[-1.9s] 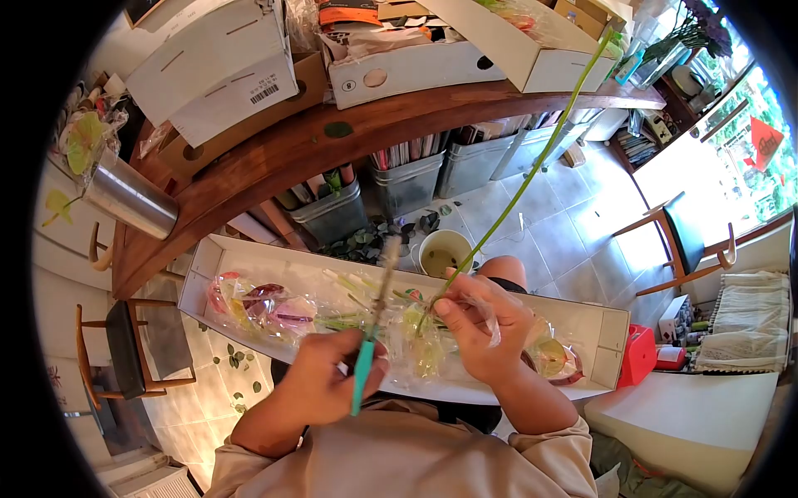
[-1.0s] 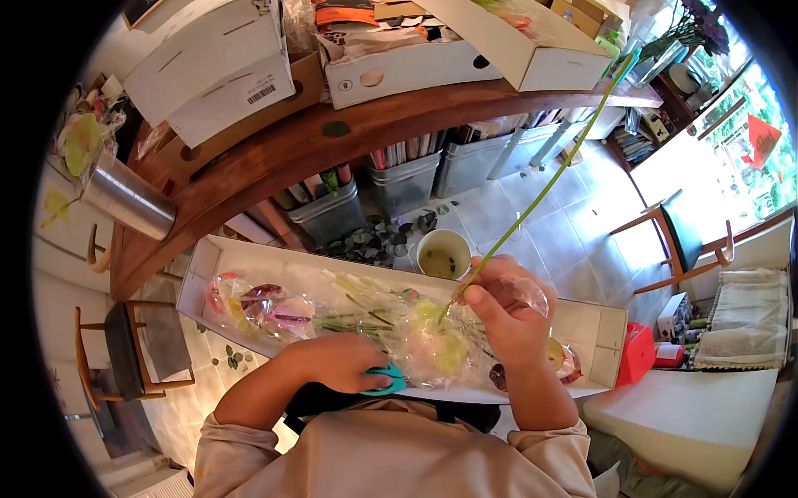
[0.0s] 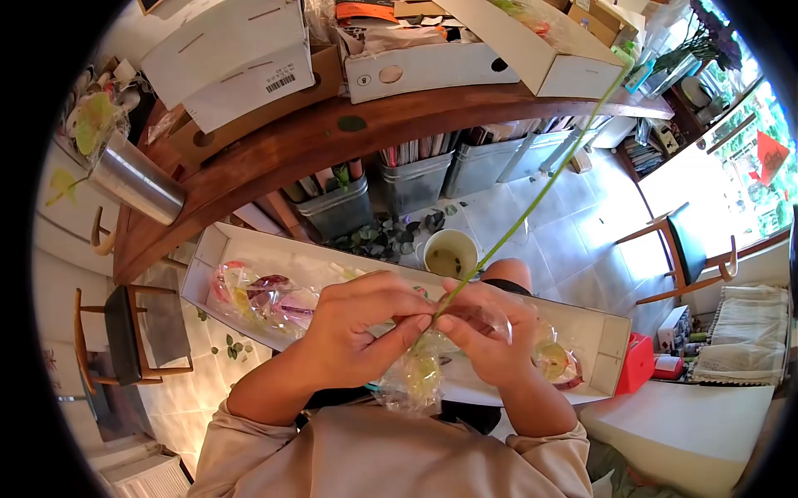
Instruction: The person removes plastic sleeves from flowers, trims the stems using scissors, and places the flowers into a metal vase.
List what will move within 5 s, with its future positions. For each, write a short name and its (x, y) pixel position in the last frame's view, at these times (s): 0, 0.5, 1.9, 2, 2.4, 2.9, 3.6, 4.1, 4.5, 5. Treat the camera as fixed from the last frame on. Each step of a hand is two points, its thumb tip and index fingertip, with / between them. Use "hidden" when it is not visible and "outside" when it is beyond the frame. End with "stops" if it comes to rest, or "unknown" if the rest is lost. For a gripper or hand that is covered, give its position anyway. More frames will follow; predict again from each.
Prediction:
pale pink-green anthurium with long stem: (456, 290) (427, 302) (428, 299) (424, 298) (417, 293) (418, 295) (416, 301) (408, 299) (424, 298) (415, 300)
left hand: (424, 326)/(429, 310) (412, 319)/(415, 314) (412, 310)/(416, 301) (407, 311)/(411, 301) (402, 308)/(411, 296) (412, 315)/(419, 301) (402, 309)/(406, 305) (390, 302)/(386, 298) (403, 327)/(400, 322) (398, 322)/(394, 318)
right hand: (437, 326)/(440, 292) (432, 336)/(460, 313) (430, 324)/(474, 292) (430, 317)/(478, 285) (431, 318)/(461, 255) (428, 319)/(426, 304) (425, 326)/(429, 320) (433, 326)/(433, 319) (418, 353)/(430, 315) (428, 330)/(429, 327)

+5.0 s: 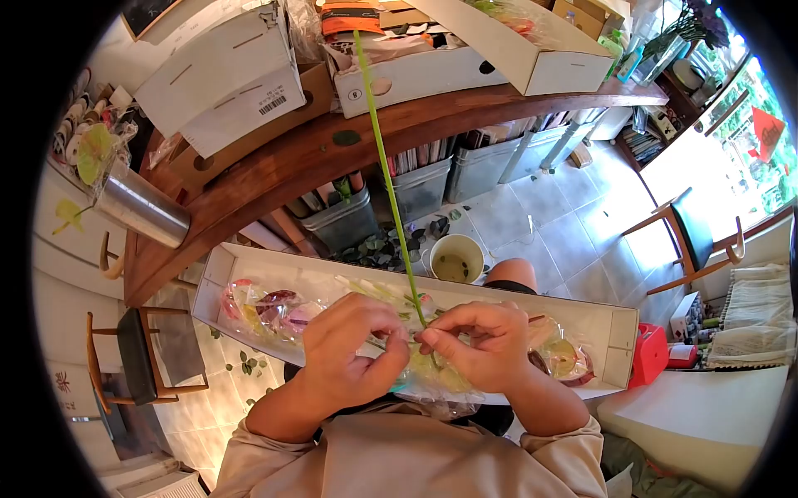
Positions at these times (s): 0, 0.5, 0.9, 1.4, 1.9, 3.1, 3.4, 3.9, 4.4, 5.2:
pale pink-green anthurium with long stem: (418, 308) (405, 314) (452, 286) (456, 275) (415, 292) hidden hidden (68, 178) stops
left hand: (398, 330)/(394, 326) (387, 283)/(386, 284) (237, 232)/(224, 223) (342, 47)/(342, 8) (400, 227)/(423, 202) unknown
right hand: (429, 336)/(430, 333) (428, 351)/(428, 324) (450, 337)/(447, 300) (453, 319)/(450, 292) (451, 325)/(434, 306) (450, 301)/(436, 301) (448, 305)/(436, 308) (457, 292)/(448, 293) (455, 314)/(459, 302) (478, 323)/(479, 318)

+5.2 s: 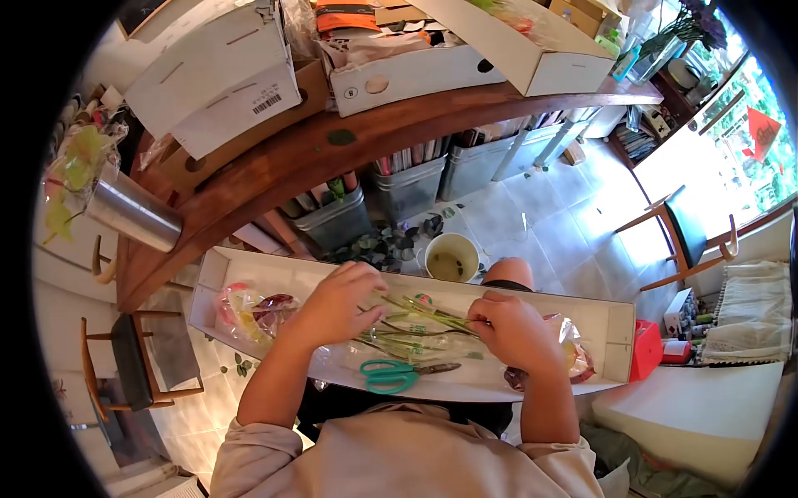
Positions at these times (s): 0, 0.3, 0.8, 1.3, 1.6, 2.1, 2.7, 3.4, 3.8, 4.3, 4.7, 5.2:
white anthurium in clear plastic: (559, 331) (498, 317) (539, 247) (519, 178) (688, 175) (621, 107) hidden hidden (73, 138) (83, 154) stops
left hand: (383, 315)/(385, 297) (386, 316)/(393, 296) (388, 309)/(392, 304) (404, 330)/(402, 318) (367, 294)/(360, 286) (173, 81)/(168, 48) unknown
right hand: (478, 325)/(479, 320) (501, 321)/(501, 314) (479, 322)/(484, 301) (425, 290)/(414, 277) (575, 264)/(553, 242) (454, 301)/(443, 280) (356, 359)/(330, 297) (424, 362)/(409, 324) (428, 369)/(411, 336) (431, 365)/(418, 336) (424, 368)/(412, 340) (437, 365)/(425, 335)

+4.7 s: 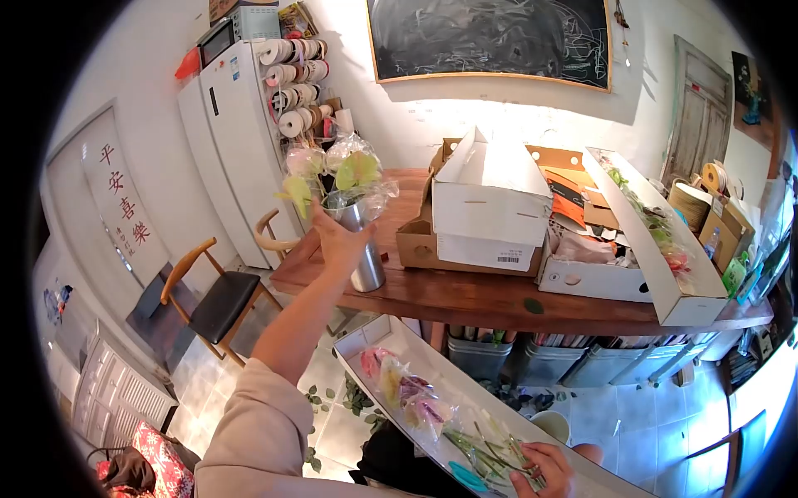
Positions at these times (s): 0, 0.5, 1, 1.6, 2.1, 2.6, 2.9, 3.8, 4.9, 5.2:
pale pink-green anthurium with long stem: (304, 162) (304, 162) (304, 162) (304, 162) (319, 177) (321, 181) (319, 181) (331, 182) stops
metal vase: (360, 249) (345, 249) (313, 247) stops
left hand: (372, 223)/(311, 198) (347, 228)/(313, 206) (311, 230)/(281, 205) (295, 152)/(292, 143) (330, 153)/(315, 163) (317, 171)/(324, 168) (307, 163)/(321, 163) (361, 271)/(378, 247) (486, 445)/(492, 440) (486, 444)/(493, 440)
right hand: (516, 473)/(525, 451) (523, 476)/(532, 453) (525, 468)/(530, 443) (519, 460)/(522, 436) (521, 464)/(529, 440) (525, 464)/(533, 439) (526, 463)/(533, 440) (534, 467)/(539, 456) (524, 479)/(529, 474) (523, 479)/(526, 477)

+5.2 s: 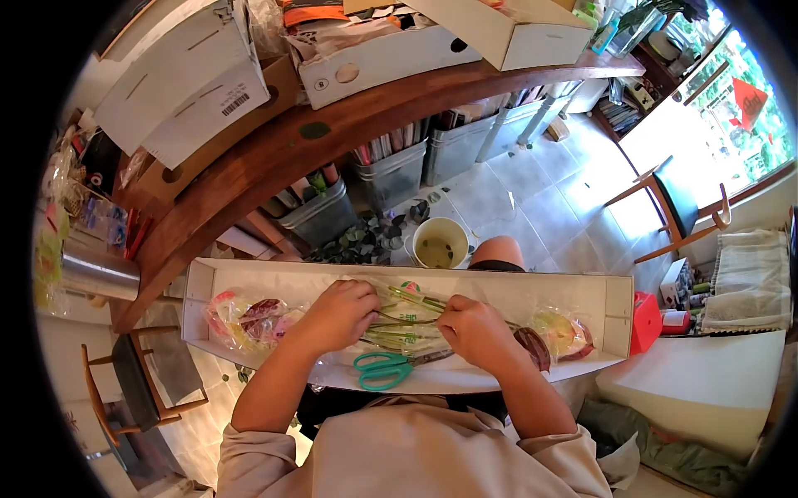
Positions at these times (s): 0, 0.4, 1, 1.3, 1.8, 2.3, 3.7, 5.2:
dark red anthurium in clear plastic: (530, 346) (525, 353) (524, 353) (525, 351) (536, 340) (489, 330) (505, 332) (496, 347)
left hand: (372, 319)/(375, 309) (372, 315)/(375, 308) (405, 329)/(405, 325) (406, 324)/(407, 320) (409, 325)/(411, 318) (405, 325)/(409, 316) (406, 318)/(411, 308) (472, 369)/(477, 365)
right hand: (443, 331)/(445, 325) (439, 331)/(447, 331) (440, 330)/(441, 330) (435, 336)/(436, 335) (458, 331)/(461, 325) (488, 337)/(498, 325) (490, 337)/(487, 333) (510, 352)/(506, 339)

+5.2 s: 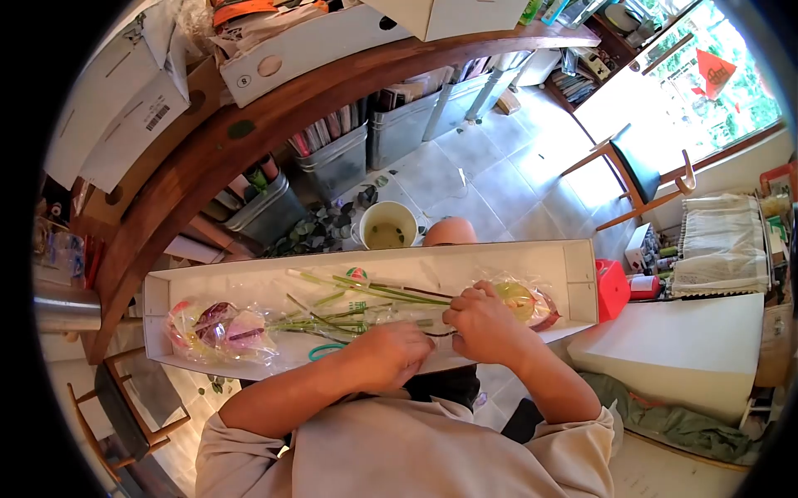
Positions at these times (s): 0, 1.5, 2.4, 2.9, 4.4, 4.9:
dark red anthurium in clear plastic: (446, 334) (488, 312) (461, 299) (478, 242) (238, 68) outside
left hand: (421, 360)/(426, 355) (394, 310)/(384, 314) (422, 344)/(423, 350) (424, 380)/(427, 382) (343, 278)/(340, 269) (353, 301)/(351, 293)
right hand: (462, 337)/(456, 324) (461, 303)/(463, 294) (467, 301)/(474, 297) (498, 246)/(504, 247) (302, 269)/(290, 234) (387, 111)/(354, 112)

